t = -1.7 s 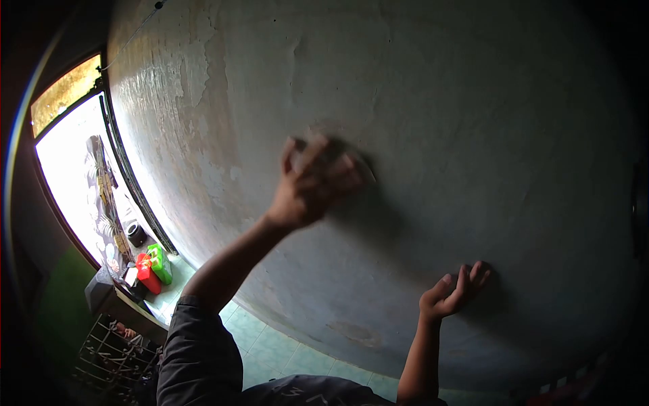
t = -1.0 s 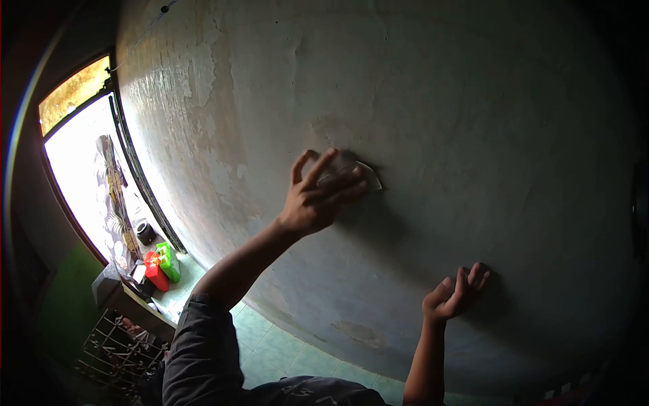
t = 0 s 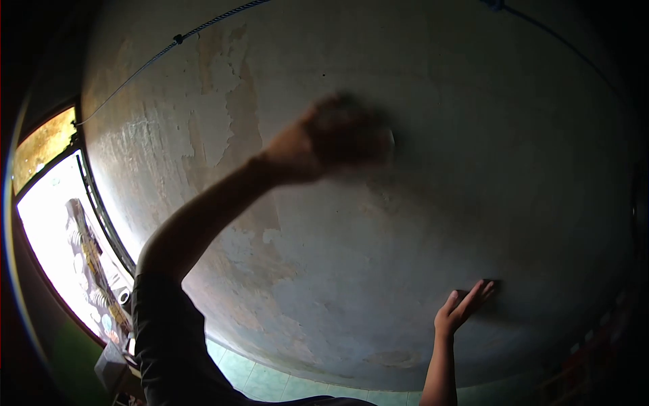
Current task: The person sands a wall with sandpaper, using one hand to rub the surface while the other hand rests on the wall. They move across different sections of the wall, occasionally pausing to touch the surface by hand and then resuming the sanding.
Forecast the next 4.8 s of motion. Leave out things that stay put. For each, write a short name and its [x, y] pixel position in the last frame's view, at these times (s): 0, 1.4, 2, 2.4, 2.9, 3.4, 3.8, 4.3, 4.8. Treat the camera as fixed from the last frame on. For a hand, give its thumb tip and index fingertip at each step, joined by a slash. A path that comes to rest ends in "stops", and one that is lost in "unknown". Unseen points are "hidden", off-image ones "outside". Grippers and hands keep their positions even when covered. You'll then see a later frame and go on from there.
small piece of sandpaper: [383, 144] [430, 35] [526, 183] [543, 165] [529, 60] [550, 79] [561, 87] [550, 182] [549, 181]
left hand: [344, 142]/[371, 133] [440, 91]/[459, 70] [503, 177]/[530, 171] [522, 164]/[541, 156] [525, 124]/[542, 112] [538, 115]/[552, 103] [547, 113]/[560, 101] [533, 198]/[545, 195] [522, 211]/[546, 194]
right hand: [458, 291]/[484, 280] [481, 337]/[493, 330] [509, 302]/[530, 298] [498, 303]/[527, 298] [494, 313]/[523, 299] [492, 318]/[521, 300] [493, 319]/[519, 301] [496, 319]/[521, 300] [550, 262]/[566, 240]

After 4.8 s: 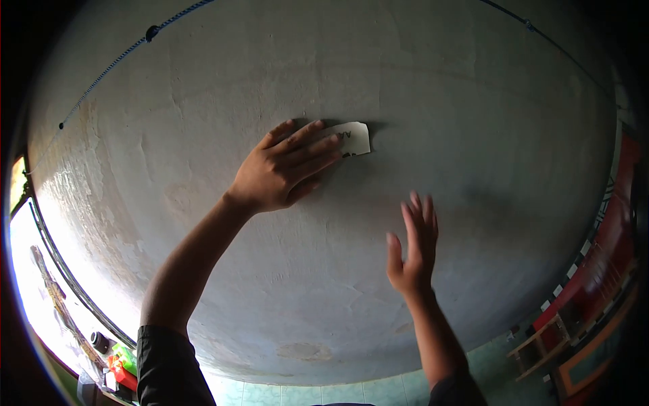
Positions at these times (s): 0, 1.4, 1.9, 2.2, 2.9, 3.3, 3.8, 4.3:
small piece of sandpaper: [349, 140] [339, 109] [411, 38] [372, 77] [365, 77] [404, 54] [380, 60] [427, 71]
left hand: [317, 184]/[339, 156] [226, 211]/[229, 182] stops
right hand: [391, 236]/[406, 206] [328, 147]/[305, 128] [406, 52]/[405, 25] [361, 109]/[345, 87] [364, 94]/[354, 65] [389, 73]/[382, 46] [377, 75]/[368, 50] [403, 87]/[399, 64]

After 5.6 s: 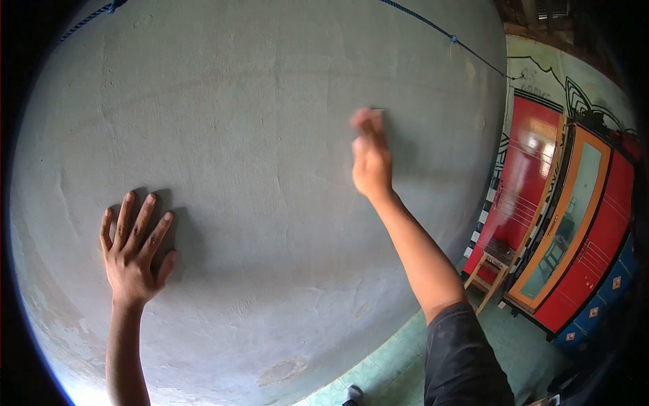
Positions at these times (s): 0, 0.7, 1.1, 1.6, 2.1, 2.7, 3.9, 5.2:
small piece of sandpaper: [375, 118] [392, 95] [406, 77] [400, 96] [411, 97] [392, 79] [398, 60] [440, 80]
right hand: [364, 137]/[364, 113] [379, 109]/[379, 91] [393, 89]/[394, 71] [391, 98]/[396, 82] [410, 102]/[410, 96] [387, 86]/[384, 79] [394, 70]/[392, 65] [434, 87]/[434, 88]

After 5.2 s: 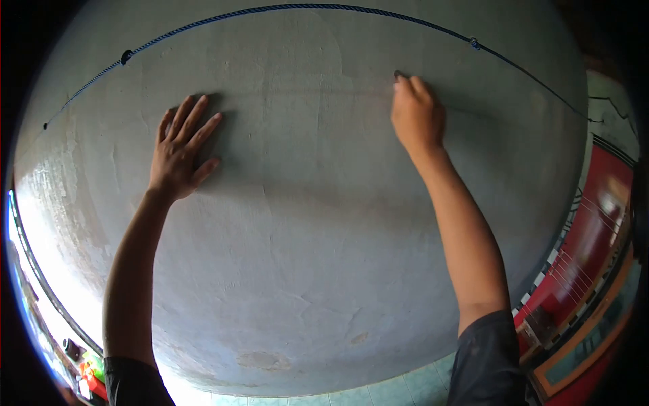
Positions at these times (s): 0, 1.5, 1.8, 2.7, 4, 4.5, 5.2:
small piece of sandpaper: [400, 77] [371, 102] [413, 113] [454, 236] [343, 292] [391, 284] [399, 253]
left hand: [215, 158]/[219, 113] [204, 150]/[206, 112] [206, 148]/[206, 112] [330, 281]/[315, 260] [247, 295]/[217, 280] [243, 303]/[217, 286] [247, 302]/[216, 285]
right hand: [388, 89]/[390, 91] [386, 108]/[386, 104] [413, 126]/[413, 118] [446, 238]/[446, 242] [342, 290]/[345, 290] [378, 280]/[381, 278] [390, 252]/[385, 261]

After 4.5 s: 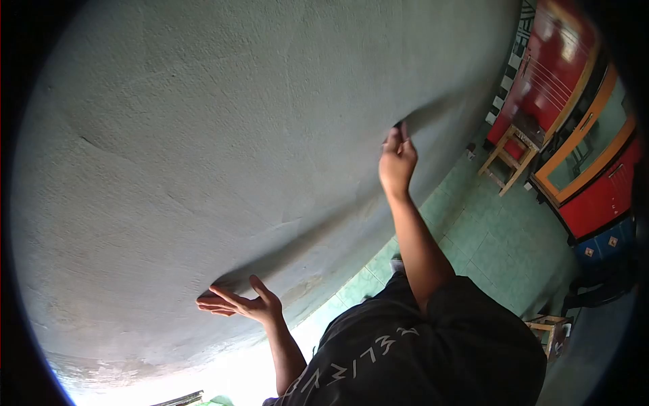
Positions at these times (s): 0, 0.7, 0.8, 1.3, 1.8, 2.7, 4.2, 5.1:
small piece of sandpaper: [401, 132] [401, 88] [411, 79] [345, 73] hidden hidden hidden hidden
left hand: [250, 275]/[209, 288] [252, 271]/[208, 287] [254, 274]/[209, 285] [257, 276]/[211, 285] [279, 234]/[229, 243] [330, 195]/[277, 179] [274, 62]/outside outside
right hand: [383, 135]/[382, 130] [389, 90]/[386, 106] [389, 87]/[383, 105] [355, 65]/[367, 80] outside unknown

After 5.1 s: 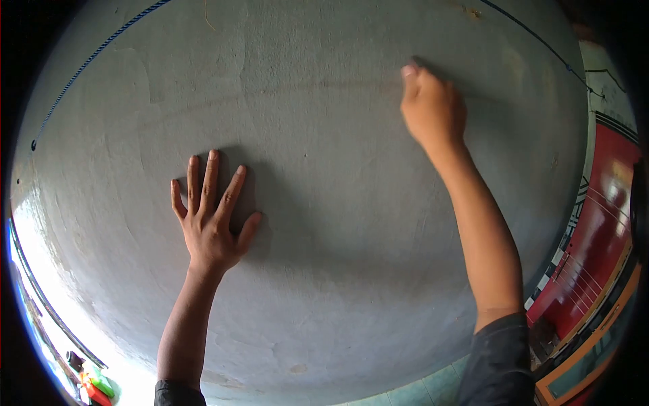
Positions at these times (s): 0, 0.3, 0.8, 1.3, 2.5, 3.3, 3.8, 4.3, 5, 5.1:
small piece of sandpaper: [414, 65] [387, 82] [283, 88] [257, 66] [119, 162] [107, 208] [203, 342] [246, 348] [185, 328] [181, 327]
left hand: [254, 209]/[242, 167] [252, 210]/[241, 170] [244, 223]/[238, 178] [150, 203]/[144, 162] [116, 265]/[106, 237] [124, 285]/[116, 258] [147, 353]/[145, 334] [171, 358]/[155, 340] [116, 325]/[99, 313] [113, 323]/[97, 311]
right hand: [390, 87]/[395, 102] [371, 109]/[375, 114] [294, 94]/[306, 102] [244, 85]/[261, 96] [119, 177]/[132, 183] [110, 214]/[118, 219] [208, 332]/[204, 339] [252, 340]/[247, 348] [178, 323]/[183, 321] [174, 321]/[179, 317]

